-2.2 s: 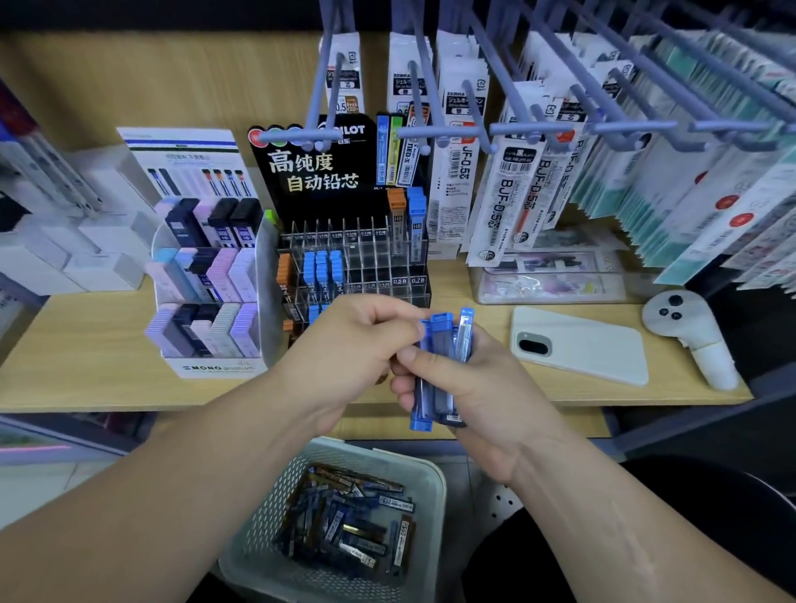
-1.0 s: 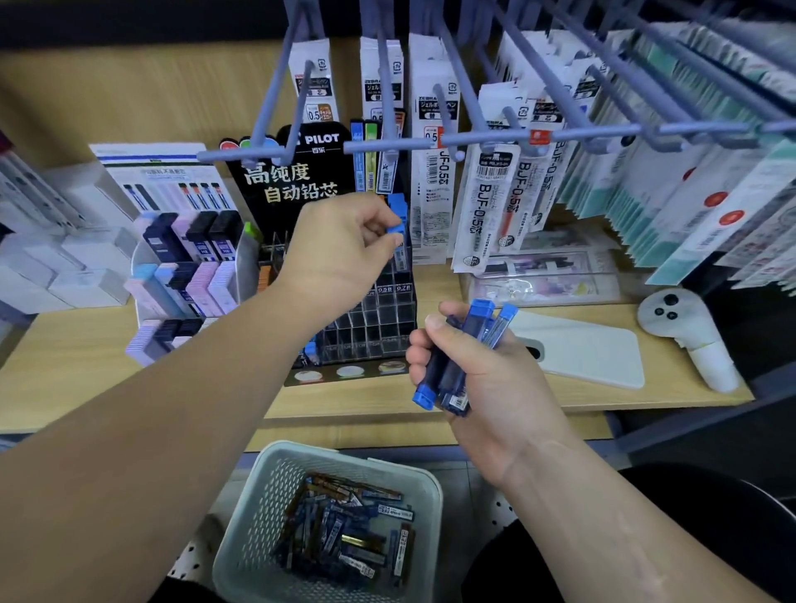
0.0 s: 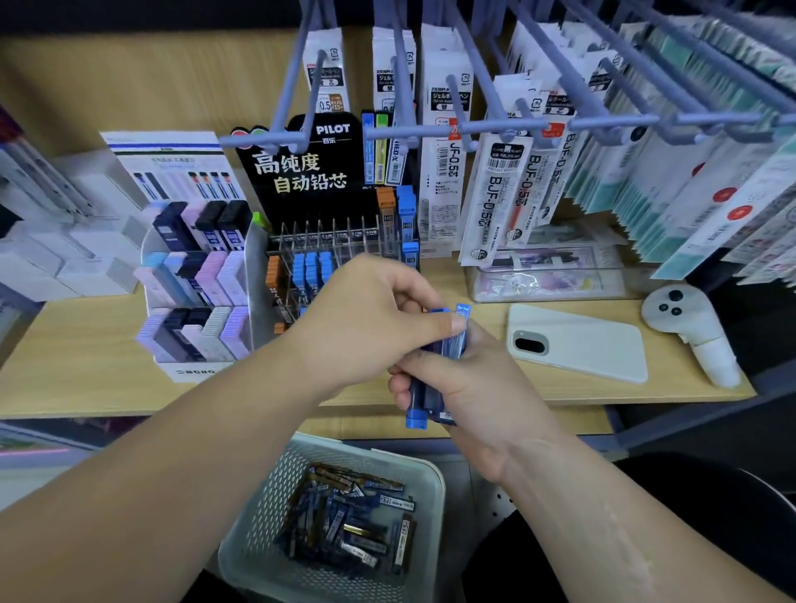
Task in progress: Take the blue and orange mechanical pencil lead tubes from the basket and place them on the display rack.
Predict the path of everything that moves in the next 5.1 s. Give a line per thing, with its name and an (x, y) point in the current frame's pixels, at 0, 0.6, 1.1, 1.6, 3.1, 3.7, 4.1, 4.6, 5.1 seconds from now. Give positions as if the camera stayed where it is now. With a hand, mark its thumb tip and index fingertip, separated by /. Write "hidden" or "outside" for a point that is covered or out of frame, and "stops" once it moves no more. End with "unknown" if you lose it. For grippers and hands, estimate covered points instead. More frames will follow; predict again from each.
bunch of blue lead tubes: (438, 367) (444, 365) (463, 353) (479, 352) (479, 340) (491, 347) (490, 348) (475, 350) (422, 353)
blue lead tube: hidden hidden (414, 274) (406, 249) hidden hidden hidden hidden hidden
blue lead tube: hidden hidden (443, 371) (459, 367) (435, 342) (388, 266) (403, 263) (411, 257) hidden
left hand: (459, 321)/(438, 326) (412, 303)/(418, 304) (385, 249)/(390, 224) (391, 227)/(402, 219) (423, 347)/(434, 386) (373, 255)/(376, 262) (403, 238)/(397, 246) (416, 258)/(400, 254) (403, 329)/(397, 339)
right hand: (389, 350)/(397, 334) (407, 319)/(407, 323) (445, 300)/(443, 307) (462, 297)/(462, 312) (458, 297)/(454, 296) (475, 313)/(469, 300) (469, 314)/(468, 302) (436, 308)/(445, 317) (358, 369)/(386, 357)

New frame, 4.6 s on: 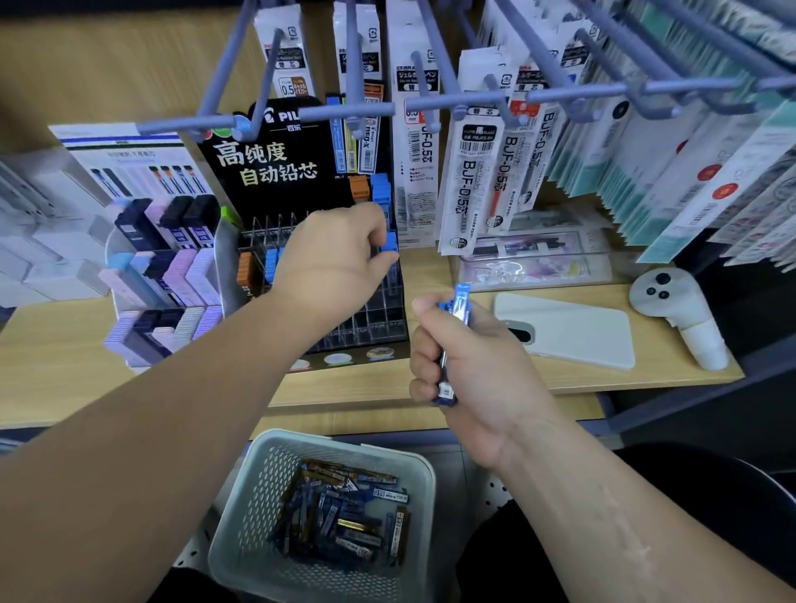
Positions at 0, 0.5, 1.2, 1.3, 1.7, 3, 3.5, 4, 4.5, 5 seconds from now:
bunch of blue lead tubes: (453, 344) (397, 350) (370, 373) (381, 368) (395, 371) (413, 380) (366, 410) (381, 396) (395, 391) (406, 381)
blue lead tube: hidden (376, 350) (308, 365) (309, 351) (294, 310) (309, 315) hidden hidden hidden hidden
blue lead tube: hidden hidden hidden hidden hidden hidden hidden (362, 379) (348, 354) (334, 327)
left hand: (393, 249)/(376, 246) (376, 325)/(370, 336) (296, 347)/(295, 340) (288, 334)/(284, 324) (276, 297)/(277, 288) (305, 293)/(303, 300) (354, 351)/(371, 354) (355, 353)/(377, 344) (330, 326)/(342, 308) (304, 296)/(305, 292)
right hand: (411, 302)/(420, 311) (331, 368)/(361, 355) (320, 376)/(329, 383) (333, 366)/(337, 374) (333, 380)/(355, 370) (399, 342)/(367, 343) (328, 406)/(319, 389) (344, 374)/(328, 372) (353, 357)/(340, 348) (368, 346)/(358, 336)

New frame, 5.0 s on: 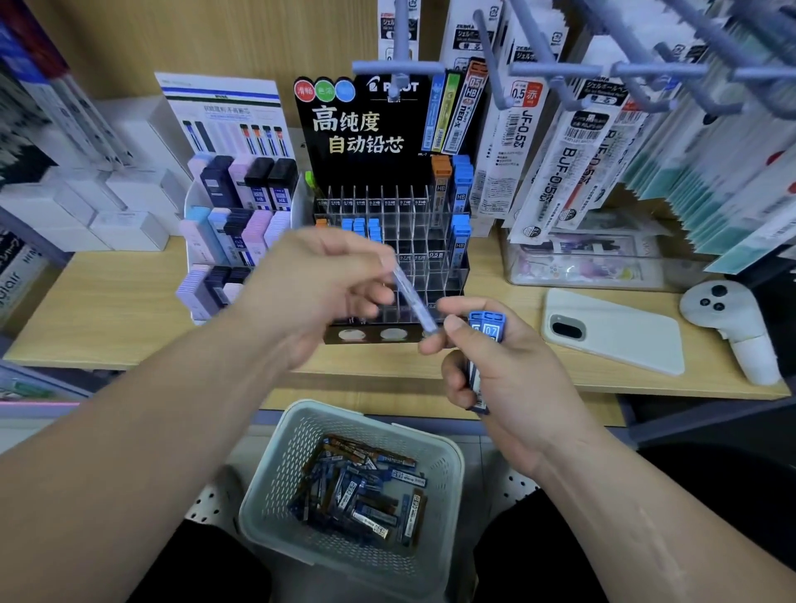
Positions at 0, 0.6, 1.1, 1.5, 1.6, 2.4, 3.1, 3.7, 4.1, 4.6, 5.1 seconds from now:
bunch of blue lead tubes: (483, 357) (494, 360) (492, 360) (492, 359) (491, 360) (468, 372) (497, 360) (496, 363) (495, 362) (494, 363) (483, 363)
blue lead tube: (414, 298) (377, 279) (375, 287) (375, 292) hidden hidden hidden hidden hidden hidden hidden
blue lead tube: hidden hidden hidden hidden hidden hidden (454, 337) (372, 294) (375, 285) (377, 296) (375, 286)
left hand: (389, 265)/(391, 261) (372, 261)/(375, 259) (374, 270)/(374, 276) (382, 274)/(371, 282) (389, 298)/(369, 288) (437, 312)/(448, 320) (439, 300)/(445, 299) (374, 274)/(366, 278) (372, 265)/(367, 271) (378, 279)/(371, 284) (385, 292)/(354, 283)
right hand: (447, 320)/(438, 309) (458, 321)/(446, 309) (456, 320)/(445, 311) (458, 317)/(443, 308) (454, 318)/(441, 310) (427, 348)/(403, 301) (470, 327)/(454, 320) (472, 329)/(455, 321) (469, 330)/(453, 321) (467, 330)/(451, 322) (456, 328)/(442, 322)

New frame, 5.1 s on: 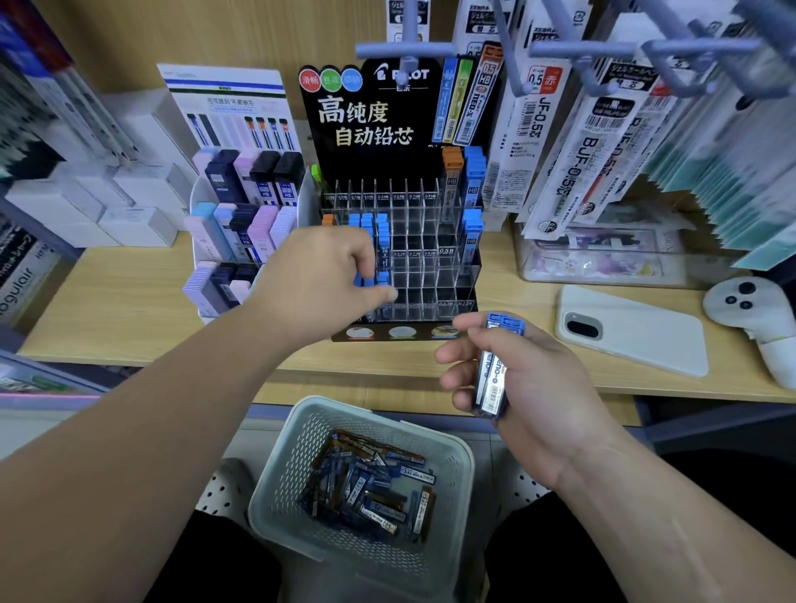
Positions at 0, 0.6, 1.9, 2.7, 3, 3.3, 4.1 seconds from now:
bunch of blue lead tubes: (495, 364) (519, 337) (542, 210) hidden hidden hidden hidden
blue lead tube: hidden hidden (495, 228) (468, 243) hidden hidden hidden
blue lead tube: hidden hidden hidden (533, 225) (494, 219) (484, 235) (465, 245)
left hand: (394, 290)/(362, 281) (393, 287)/(375, 284) (401, 280)/(344, 202) (384, 308)/(330, 213) (380, 319)/(333, 210) (374, 321)/(331, 210) (325, 299)/(286, 221)
right hand: (467, 328)/(452, 321) (493, 291)/(462, 291) (513, 212)/(509, 210) (544, 203)/(501, 208) (512, 207)/(521, 188) (498, 225)/(490, 211) (458, 271)/(457, 275)

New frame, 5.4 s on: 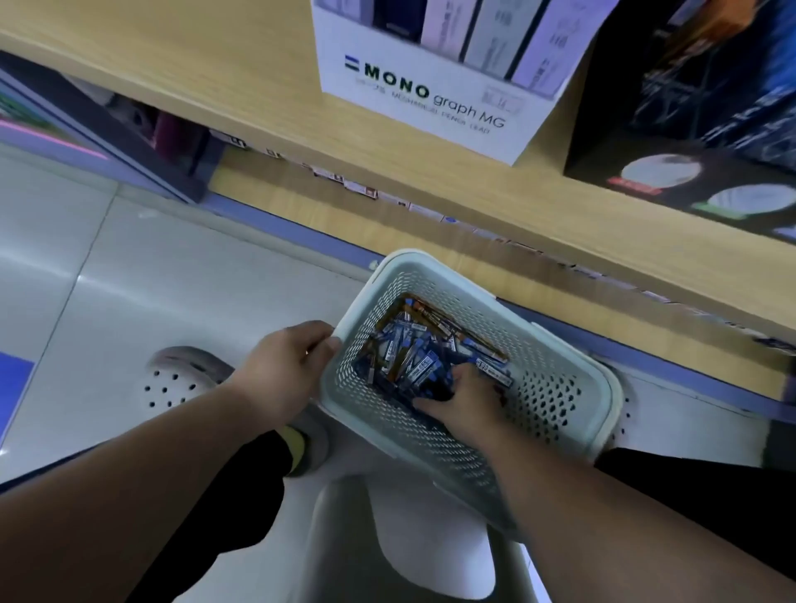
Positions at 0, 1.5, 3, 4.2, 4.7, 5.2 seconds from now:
pale green plastic basket: (466, 385) (471, 397) (495, 384) stops
bunch of blue and orange lead tubes: (425, 367) (413, 375) (443, 370) (426, 363) (423, 364) (419, 362)
left hand: (335, 337)/(339, 352) (338, 340)/(330, 359) (358, 359)/(341, 386) stops
right hand: (413, 400)/(449, 377) (393, 413)/(408, 418) (425, 364)/(449, 374) (407, 357)/(433, 370) (396, 360)/(422, 364) (391, 363)/(416, 365)

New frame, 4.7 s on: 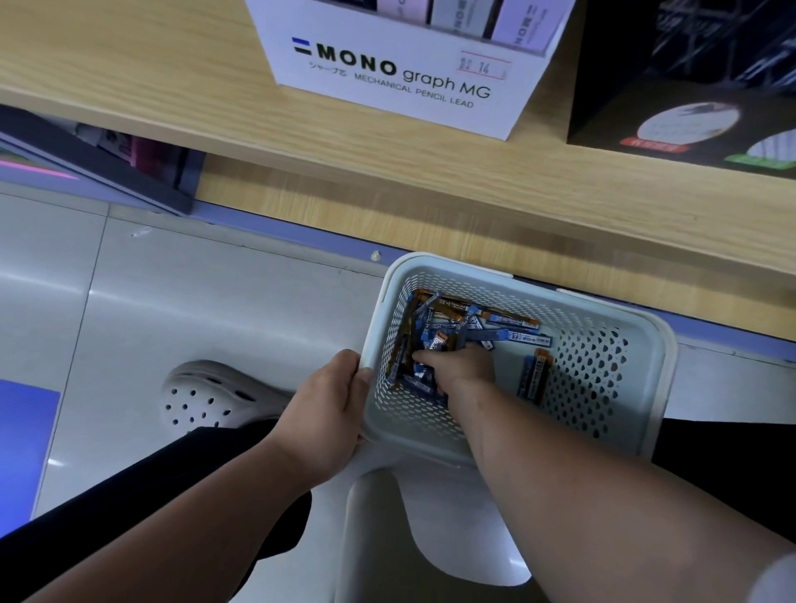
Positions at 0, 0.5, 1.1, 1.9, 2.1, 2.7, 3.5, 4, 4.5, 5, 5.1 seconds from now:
pale green plastic basket: (515, 367) (518, 367) (515, 370) (521, 393) stops
bunch of blue and orange lead tubes: (438, 352) (434, 351) (446, 353) (496, 353) (538, 361) outside hidden hidden hidden hidden hidden
orange lead tube: hidden hidden hidden (450, 343) (485, 346) outside hidden hidden hidden hidden hidden
left hand: (367, 365)/(354, 391) (367, 363)/(356, 391) (368, 364)/(353, 391) (463, 355)/(451, 381) (483, 348)/(479, 405) outside unknown
right hand: (410, 352)/(437, 352) (405, 355)/(431, 353) (426, 361)/(437, 356) (464, 344)/(471, 348) (492, 346)/(505, 356) outside unknown

